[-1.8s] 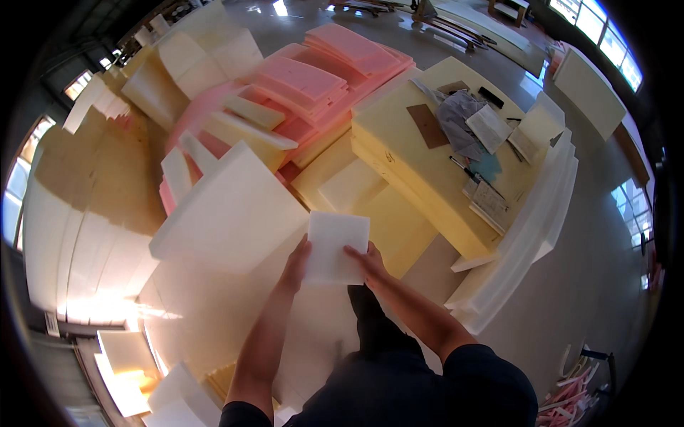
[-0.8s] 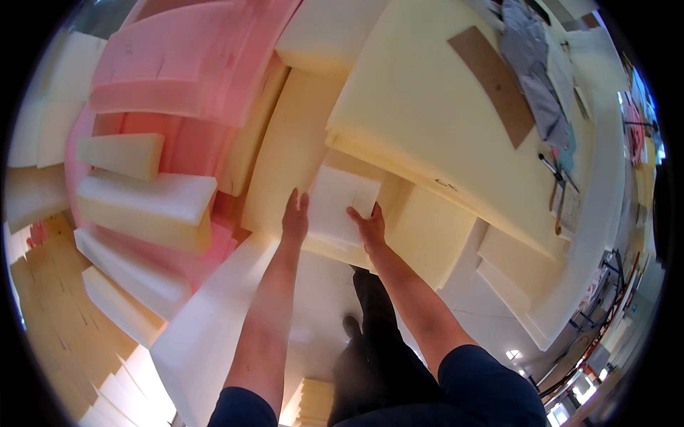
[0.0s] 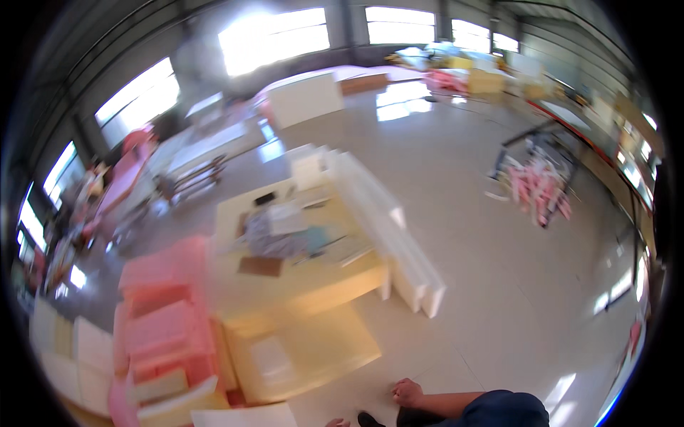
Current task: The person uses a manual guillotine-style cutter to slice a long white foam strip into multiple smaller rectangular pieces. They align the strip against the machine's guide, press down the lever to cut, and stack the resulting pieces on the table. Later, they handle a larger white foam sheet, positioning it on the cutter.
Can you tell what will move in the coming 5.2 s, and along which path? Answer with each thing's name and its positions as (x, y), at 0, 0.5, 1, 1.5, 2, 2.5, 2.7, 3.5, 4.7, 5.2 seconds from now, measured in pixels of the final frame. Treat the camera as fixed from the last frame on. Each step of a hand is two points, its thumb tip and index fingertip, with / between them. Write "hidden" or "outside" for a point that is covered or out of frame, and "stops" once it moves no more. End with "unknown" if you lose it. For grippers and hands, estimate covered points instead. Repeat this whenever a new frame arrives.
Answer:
left hand: (350, 423)/(342, 417) (448, 354)/(442, 346) (488, 283)/(485, 278) (540, 243)/(538, 242) (542, 223)/(540, 223) (620, 162)/(622, 169) (626, 132)/(632, 141) (613, 130)/(616, 135) (588, 157)/(587, 156) (587, 156)/(586, 156)
right hand: (392, 396)/(394, 395) (493, 346)/(491, 349) (532, 319)/(532, 322) (559, 325)/(557, 333) (584, 259)/(582, 264) (596, 266)/(595, 272) (599, 253)/(598, 258) (604, 217)/(604, 220) (591, 161)/(591, 160) (592, 162)/(592, 162)

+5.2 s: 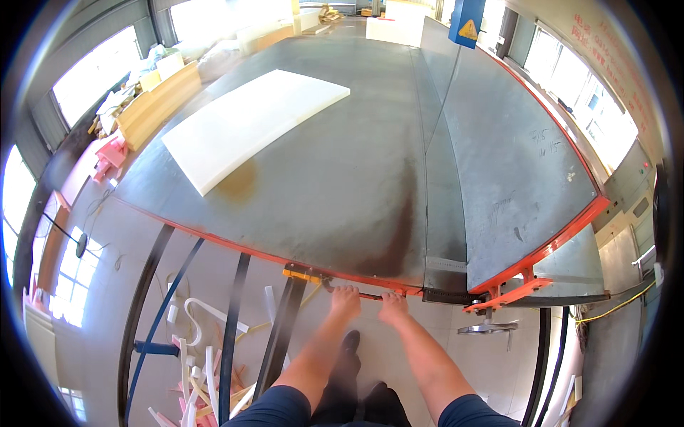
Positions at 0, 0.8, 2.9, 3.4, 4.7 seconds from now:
large white foam sheet: (250, 122) (250, 122) (250, 122) (311, 158) (600, 242)
grey sliding cutter table: (342, 171) (340, 158) (349, 135) (409, 111) (397, 178)
grey guide fence with red edges: (508, 160) (508, 160) (508, 160) (508, 160) (565, 184)
left hand: (354, 303)/(353, 294) (354, 311)/(348, 301) (190, 202)/(194, 204) (364, 230)/(369, 232) (608, 203)/(598, 189)
right hand: (382, 311)/(385, 298) (377, 323)/(378, 305) (392, 333)/(391, 332) (409, 311)/(409, 308) (506, 332)/(505, 334)

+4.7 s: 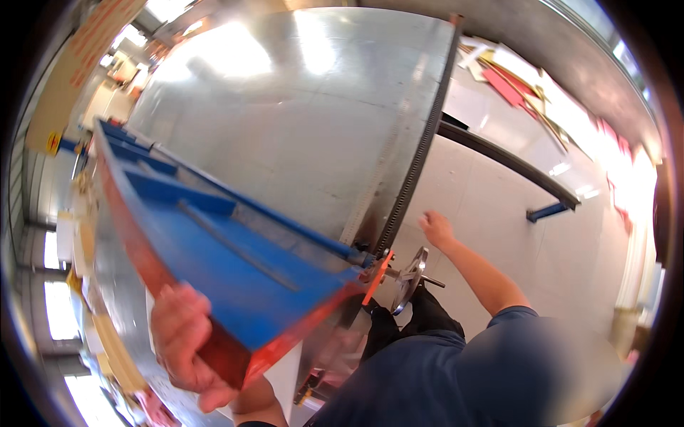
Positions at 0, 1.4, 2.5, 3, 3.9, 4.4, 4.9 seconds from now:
large white foam sheet: (280, 379) (280, 379) (217, 355) (243, 270) (87, 176) (92, 201) (163, 215)
grey guide fence with red edges: (203, 246) (290, 70) (327, 29) stops
metal handwheel: (410, 281) (463, 171) hidden (481, 123) stops
left hand: (208, 412)/(187, 332) outside (287, 411)/(279, 398) (274, 384)/(272, 375) unknown
right hand: (416, 223)/(421, 217) (458, 186)/(463, 174) (277, 320)/(278, 307) (346, 207)/(343, 205) (158, 19)/(153, 7) outside (187, 46)/(194, 15)

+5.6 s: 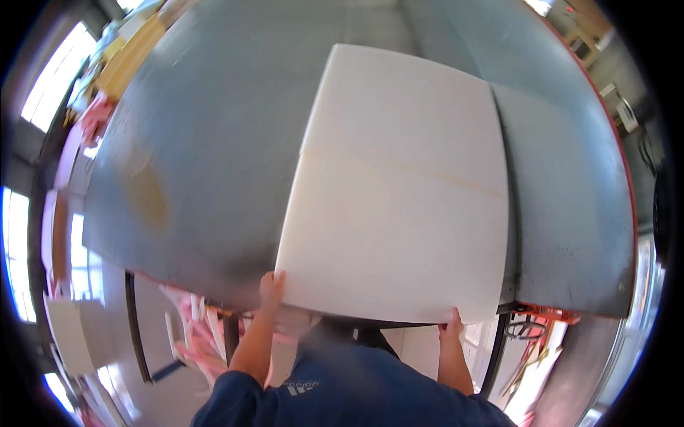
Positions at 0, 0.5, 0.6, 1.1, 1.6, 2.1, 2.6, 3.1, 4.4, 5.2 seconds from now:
large white foam sheet: (398, 187) (414, 160) (416, 158) (428, 179) (410, 169) (424, 170) (406, 173) (409, 171) (428, 181) (431, 183)
left hand: (282, 276)/(275, 278) (302, 223)/(297, 220) (301, 214)/(297, 211) (305, 232)/(301, 228) (307, 250)/(300, 242) (322, 248)/(322, 245) (281, 258)/(276, 252) (290, 257)/(284, 252) (297, 260)/(292, 253) (292, 254)/(286, 247)
right hand: (457, 307)/(452, 312) (456, 245)/(449, 254) (457, 242)/(450, 251) (458, 258)/(452, 262) (458, 255)/(449, 266) (499, 317)/(499, 328) (509, 320)/(515, 324) (533, 327)/(524, 337) (474, 263)/(464, 272) (473, 263)/(463, 272)

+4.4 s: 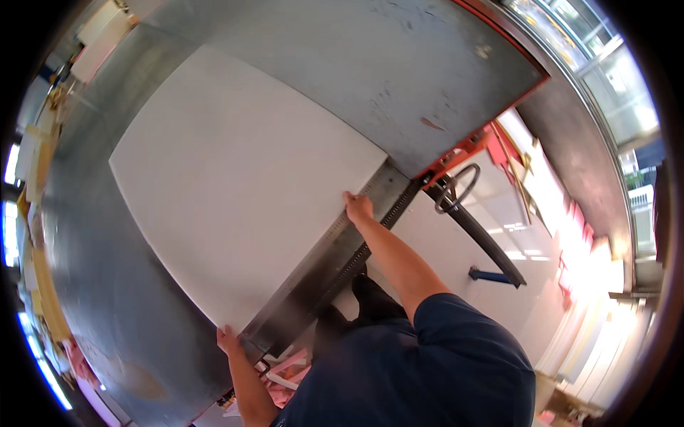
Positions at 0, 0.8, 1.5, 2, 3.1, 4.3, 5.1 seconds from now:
large white foam sheet: (237, 181) (241, 180) (237, 175) (238, 176) (240, 173) (239, 178) (223, 186)
right hand: (345, 193)/(347, 207) (343, 194)/(344, 209) (346, 193)/(346, 206) (478, 185)/(487, 189) (475, 174)/(474, 186) (473, 177)/(472, 189) (457, 192)/(463, 199)

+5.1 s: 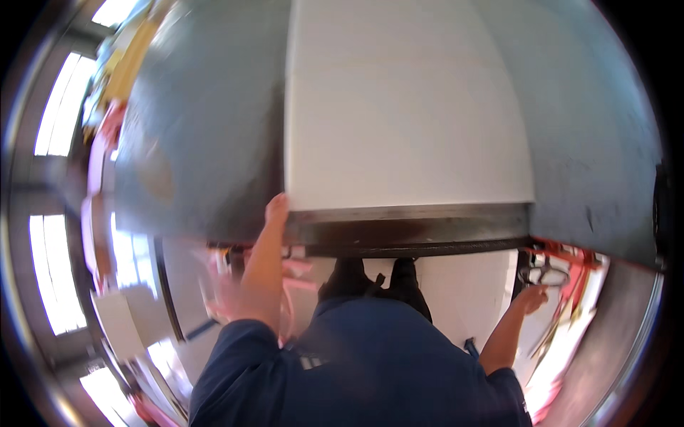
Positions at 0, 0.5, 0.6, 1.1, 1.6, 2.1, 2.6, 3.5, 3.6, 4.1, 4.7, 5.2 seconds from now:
large white foam sheet: (404, 96) (396, 87) (390, 80) (404, 93) (396, 96) (407, 98) (412, 105) (413, 104) (412, 105) (436, 96) outside outside
left hand: (284, 196)/(283, 197) (240, 249)/(244, 249) (236, 247)/(238, 243) (234, 249)/(245, 242) (232, 252)/(245, 244) (224, 247)/(232, 249) (295, 162)/(283, 159) (308, 161)/(290, 159) (308, 163)/(289, 161) (372, 218)/(371, 172) (250, 27)/outside (228, 35)/(216, 6)
right hand: (544, 285)/(541, 293) (406, 202)/(418, 187) (392, 194)/(404, 177) (397, 199)/(408, 179) (406, 196)/(416, 176) (384, 196)/(398, 180) (504, 258)/(516, 260) (559, 289)/(556, 297) (547, 294)/(546, 302) (495, 179)/(486, 185) outside outside

